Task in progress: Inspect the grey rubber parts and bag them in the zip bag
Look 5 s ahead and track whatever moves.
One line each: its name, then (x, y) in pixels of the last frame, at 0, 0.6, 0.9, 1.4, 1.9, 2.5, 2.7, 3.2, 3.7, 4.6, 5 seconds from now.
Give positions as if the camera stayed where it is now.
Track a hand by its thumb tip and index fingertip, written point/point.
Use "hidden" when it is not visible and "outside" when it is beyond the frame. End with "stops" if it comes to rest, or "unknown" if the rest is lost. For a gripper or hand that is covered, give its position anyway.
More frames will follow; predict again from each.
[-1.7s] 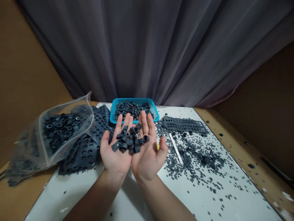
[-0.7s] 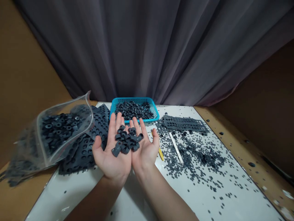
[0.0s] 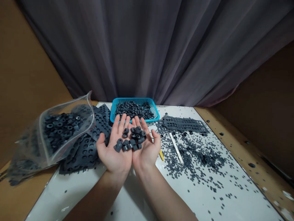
first handful of grey rubber parts: (131, 139) (132, 141) (132, 141) (133, 141) (121, 142) (118, 144) (118, 144) (124, 143) (120, 146) (120, 144) (134, 139)
left hand: (103, 131)/(119, 115) (100, 134)/(121, 114) (100, 136)/(122, 115) (100, 136)/(123, 116) (111, 129)/(117, 118) (100, 128)/(116, 115) (104, 127)/(119, 113) (110, 127)/(121, 114) (112, 127)/(122, 117) (113, 128)/(121, 118) (117, 128)/(126, 119)
right hand: (153, 129)/(143, 119) (157, 130)/(145, 120) (157, 129)/(145, 120) (156, 130)/(144, 121) (123, 139)/(113, 125) (120, 142)/(111, 132) (120, 141)/(112, 130) (120, 141)/(117, 140) (114, 146)/(110, 145) (115, 145)/(111, 143) (132, 132)/(130, 136)

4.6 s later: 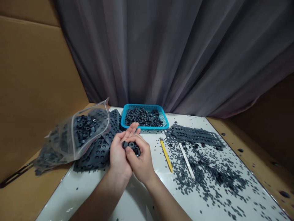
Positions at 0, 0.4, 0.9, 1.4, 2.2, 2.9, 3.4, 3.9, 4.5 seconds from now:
first handful of grey rubber parts: (132, 148) (145, 144) (154, 151) (160, 150) (155, 148) (154, 144) (115, 116) (96, 116) hidden
single grey rubber part: hidden hidden hidden (141, 134) (137, 129) (143, 134) hidden hidden hidden
left hand: (126, 132)/(133, 123) (130, 132)/(139, 125) (147, 139)/(150, 140) (140, 131)/(142, 132) (135, 126)/(139, 128) (143, 132)/(147, 135) (135, 127)/(138, 127) (137, 130)/(141, 131) (136, 130)/(141, 131)
right hand: (128, 148)/(125, 146) (144, 138)/(141, 141) (149, 143)/(150, 147) (154, 140)/(155, 146) (151, 137)/(151, 144) (142, 141)/(147, 146) (105, 118)/(116, 128) (78, 122)/(93, 124) (67, 130)/(69, 126)

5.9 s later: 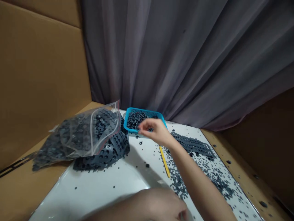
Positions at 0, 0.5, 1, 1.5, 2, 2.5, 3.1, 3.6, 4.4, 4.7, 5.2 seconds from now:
second handful of grey rubber parts: hidden hidden (147, 122) (154, 119) (157, 112) (157, 115) (157, 117) (148, 141) (147, 143) (149, 143) (155, 145)
right hand: (138, 133)/(137, 131) (143, 118)/(145, 109) unknown

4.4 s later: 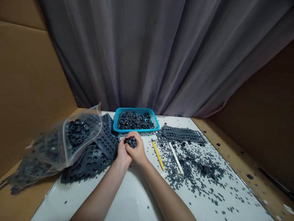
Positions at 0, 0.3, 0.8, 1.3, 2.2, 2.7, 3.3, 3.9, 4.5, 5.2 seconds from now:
second handful of grey rubber parts: (131, 142) (131, 142) (135, 144) (136, 144) (135, 144) (133, 143) (138, 142) (138, 141) (136, 143) (143, 141)
left hand: (124, 134)/(129, 133) (127, 137)/(128, 135) (129, 136)/(130, 135) (128, 136)/(130, 132) (119, 138)/(127, 128) (121, 138)/(127, 128) (130, 136)/(131, 132) (123, 135)/(128, 132) (120, 137)/(127, 129) (134, 139)/(139, 133)
right hand: (128, 145)/(127, 139) (127, 144)/(128, 139) (129, 143)/(130, 140) (128, 143)/(129, 141) (149, 138)/(141, 135) (150, 140)/(142, 134) (152, 142)/(144, 134) (152, 141)/(145, 133) (148, 140)/(143, 133) (149, 135)/(146, 133)

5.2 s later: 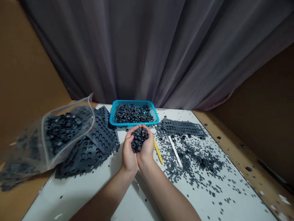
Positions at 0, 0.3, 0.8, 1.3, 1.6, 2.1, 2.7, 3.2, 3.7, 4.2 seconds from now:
second handful of grey rubber parts: (139, 139) (136, 139) (137, 140) (138, 140) (138, 140) (136, 140) (134, 141) stops
left hand: (131, 135)/(136, 128) (124, 133)/(129, 127) (127, 131)/(127, 123) (134, 136)/(131, 124) (129, 134)/(128, 124) (121, 134)/(125, 123) (121, 133)/(127, 126) (119, 132)/(125, 125) (122, 132)/(126, 124) (120, 132)/(124, 129)
right hand: (148, 129)/(145, 127) (149, 130)/(145, 126) (159, 134)/(150, 121) (149, 133)/(148, 124) (152, 134)/(149, 124) (154, 134)/(149, 124) (144, 137)/(142, 125) (120, 151)/(136, 122) (161, 136)/(149, 121) (153, 132)/(145, 126)

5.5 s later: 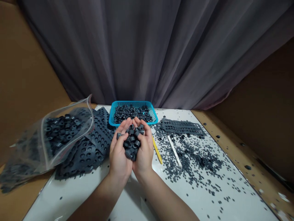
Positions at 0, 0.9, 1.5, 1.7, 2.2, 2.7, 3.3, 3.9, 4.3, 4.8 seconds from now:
second handful of grey rubber parts: (131, 141) (132, 144) (131, 145) (131, 143) (128, 141) (129, 134) (129, 136) stops
left hand: (127, 133)/(126, 123) (112, 134)/(121, 123) (112, 134)/(121, 122) (115, 134)/(122, 122) (112, 134)/(118, 122) (109, 129)/(115, 116) (113, 128)/(117, 115) (119, 127)/(126, 114) (116, 125)/(124, 119) (122, 126)/(129, 118)
right hand: (138, 133)/(141, 121) (149, 135)/(145, 122) (144, 136)/(144, 124) (149, 135)/(145, 125) (147, 131)/(142, 124) (149, 127)/(144, 118) (146, 125)/(143, 115) (135, 126)/(129, 122) (138, 127)/(136, 125) (133, 127)/(129, 125)

